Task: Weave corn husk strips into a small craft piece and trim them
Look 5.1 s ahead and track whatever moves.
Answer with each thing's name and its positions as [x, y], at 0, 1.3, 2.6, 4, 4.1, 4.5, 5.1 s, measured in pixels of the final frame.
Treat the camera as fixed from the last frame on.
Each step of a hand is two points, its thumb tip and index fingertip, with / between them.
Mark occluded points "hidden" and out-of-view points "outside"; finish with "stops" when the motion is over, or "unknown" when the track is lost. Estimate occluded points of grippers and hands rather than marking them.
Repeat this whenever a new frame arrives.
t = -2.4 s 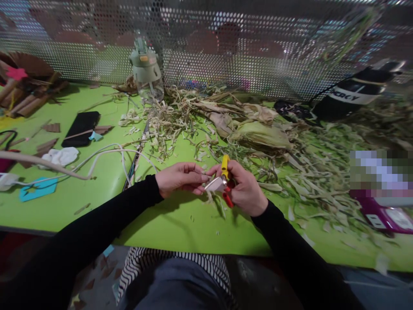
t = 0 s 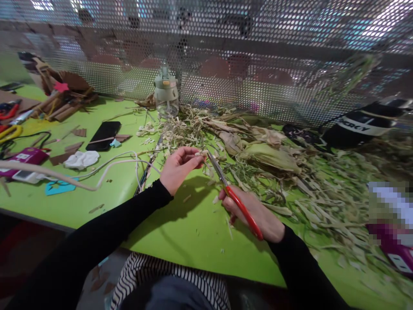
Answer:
scissors with red and yellow handles: [226, 186] [226, 187] [232, 187] [226, 196] [226, 196] [242, 190] [234, 185]
small woven corn husk piece: [203, 157] [205, 158] [202, 158] [202, 162] [202, 162] [203, 157] [214, 170]
left hand: [203, 156]/[198, 153] [207, 161]/[204, 155] [203, 158]/[196, 153] [210, 165]/[203, 156] [209, 166]/[203, 156] [205, 159]/[200, 150] [213, 172]/[210, 165]
right hand: [217, 198]/[220, 203] [220, 197]/[222, 206] [235, 205]/[222, 203] [236, 212]/[224, 217] [240, 211]/[225, 217] [259, 202]/[233, 210] [234, 180]/[232, 166]

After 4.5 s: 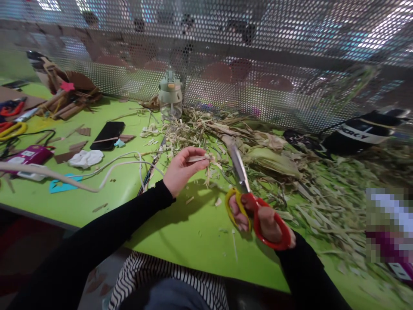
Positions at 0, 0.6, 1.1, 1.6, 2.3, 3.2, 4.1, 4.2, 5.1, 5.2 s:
scissors with red and yellow handles: [247, 194] [237, 184] stops
small woven corn husk piece: [207, 160] [218, 173] [219, 183] [217, 189] [220, 181] [212, 170] [220, 175] [224, 183] stops
left hand: [209, 162]/[204, 153] [217, 175]/[214, 168] [223, 187]/[219, 177] [221, 193]/[214, 185] [217, 182]/[217, 175] [214, 172]/[208, 171] [221, 177]/[218, 175] [230, 189]/[224, 186] stops
right hand: [263, 206]/[236, 213] [237, 183]/[236, 170] [225, 183]/[223, 182] [223, 187]/[218, 189] [225, 181]/[224, 182] [230, 200]/[239, 195] [229, 188]/[231, 178] [225, 187]/[225, 182] [228, 189]/[228, 185] [228, 187]/[228, 185]

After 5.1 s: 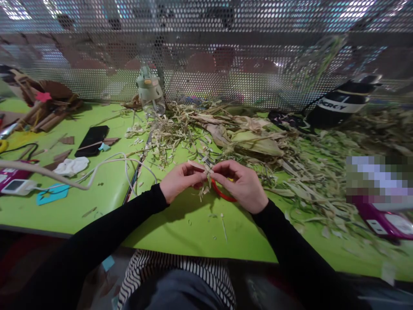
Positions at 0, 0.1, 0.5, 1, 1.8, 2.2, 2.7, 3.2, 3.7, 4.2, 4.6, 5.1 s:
left hand: [211, 176]/[206, 172] [211, 177]/[206, 173] [213, 177]/[205, 174] [213, 180]/[205, 180] [209, 177]/[207, 177] [210, 176]/[205, 181] [209, 183]/[206, 174] [208, 184]/[209, 186] [208, 179]/[207, 180] [213, 180]/[209, 178] [211, 180]/[211, 190] [210, 177]/[211, 180]
right hand: [211, 174]/[212, 171] [211, 173]/[212, 171] [213, 173]/[212, 173] [212, 176]/[210, 177] [212, 173]/[212, 182] [209, 177]/[211, 184] [210, 172]/[214, 183] [206, 176]/[207, 177] [209, 169]/[211, 174] [209, 171]/[211, 174] [207, 172]/[209, 176] [212, 170]/[213, 174]

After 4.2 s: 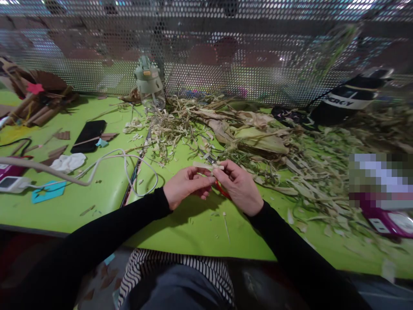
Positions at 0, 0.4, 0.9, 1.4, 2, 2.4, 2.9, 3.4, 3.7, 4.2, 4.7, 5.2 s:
scissors with red and yellow handles: [213, 162] [213, 162] [213, 162] [213, 162] [213, 162] [213, 162] [213, 162] [213, 162] [213, 162] [218, 167] [235, 157] [247, 177]
small woven corn husk piece: [211, 169] [210, 171] [213, 170] [211, 171] [209, 171] [208, 169] [207, 169] [209, 170] [206, 170] [204, 163] [198, 158] [194, 154]
left hand: [216, 178]/[212, 176] [214, 178]/[214, 189] [213, 175]/[213, 178] [218, 180]/[215, 184] [216, 178]/[208, 177] [210, 175]/[210, 179] [214, 182]/[213, 189] [213, 173]/[213, 173] [208, 169]/[205, 169] [205, 166]/[207, 165] [202, 161]/[199, 157] [197, 153]/[195, 151]

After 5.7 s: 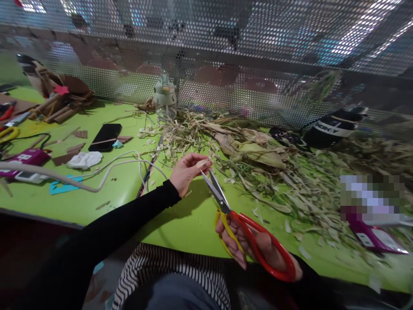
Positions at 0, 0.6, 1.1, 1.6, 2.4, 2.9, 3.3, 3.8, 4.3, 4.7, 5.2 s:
scissors with red and yellow handles: [228, 212] [218, 202] [236, 206] [236, 200] [240, 198] [245, 193] [238, 185] [254, 193] stops
small woven corn husk piece: [204, 164] [204, 167] [208, 161] [210, 163] [211, 166] [210, 163] [216, 172] [217, 174] stops
left hand: [212, 162]/[206, 160] [216, 164]/[207, 163] [209, 160]/[205, 156] [212, 164]/[207, 160] [212, 168]/[208, 164] [209, 168]/[211, 161] [214, 172]/[217, 170] [222, 179]/[216, 178] [216, 174]/[212, 174] [219, 176]/[212, 179] [222, 181]/[212, 177]
right hand: [263, 233]/[220, 231] [236, 230]/[214, 222] [242, 230]/[226, 222] [251, 212]/[229, 215] [247, 204]/[233, 213] [237, 199]/[239, 206] [238, 185]/[240, 182] [224, 175]/[224, 184] [222, 175]/[221, 182] [218, 177]/[218, 181] [215, 179]/[216, 180]

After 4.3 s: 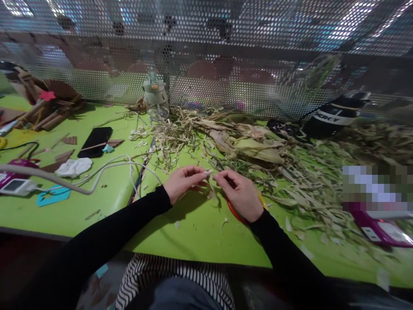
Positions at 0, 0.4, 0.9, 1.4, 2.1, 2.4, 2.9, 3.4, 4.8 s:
left hand: [209, 174]/[206, 174] [213, 176]/[206, 179] [215, 181]/[206, 177] [211, 178]/[207, 176] [210, 181]/[206, 175] [204, 178]/[203, 165] [196, 173]/[205, 164] [212, 175]/[207, 172] [215, 178]/[210, 183]
right hand: [216, 175]/[215, 181] [211, 177]/[212, 181] [208, 179]/[210, 180] [206, 181]/[206, 182] [208, 181]/[208, 185] [208, 179]/[205, 177] [216, 173]/[215, 170] [211, 174]/[214, 171] [212, 177]/[212, 180]

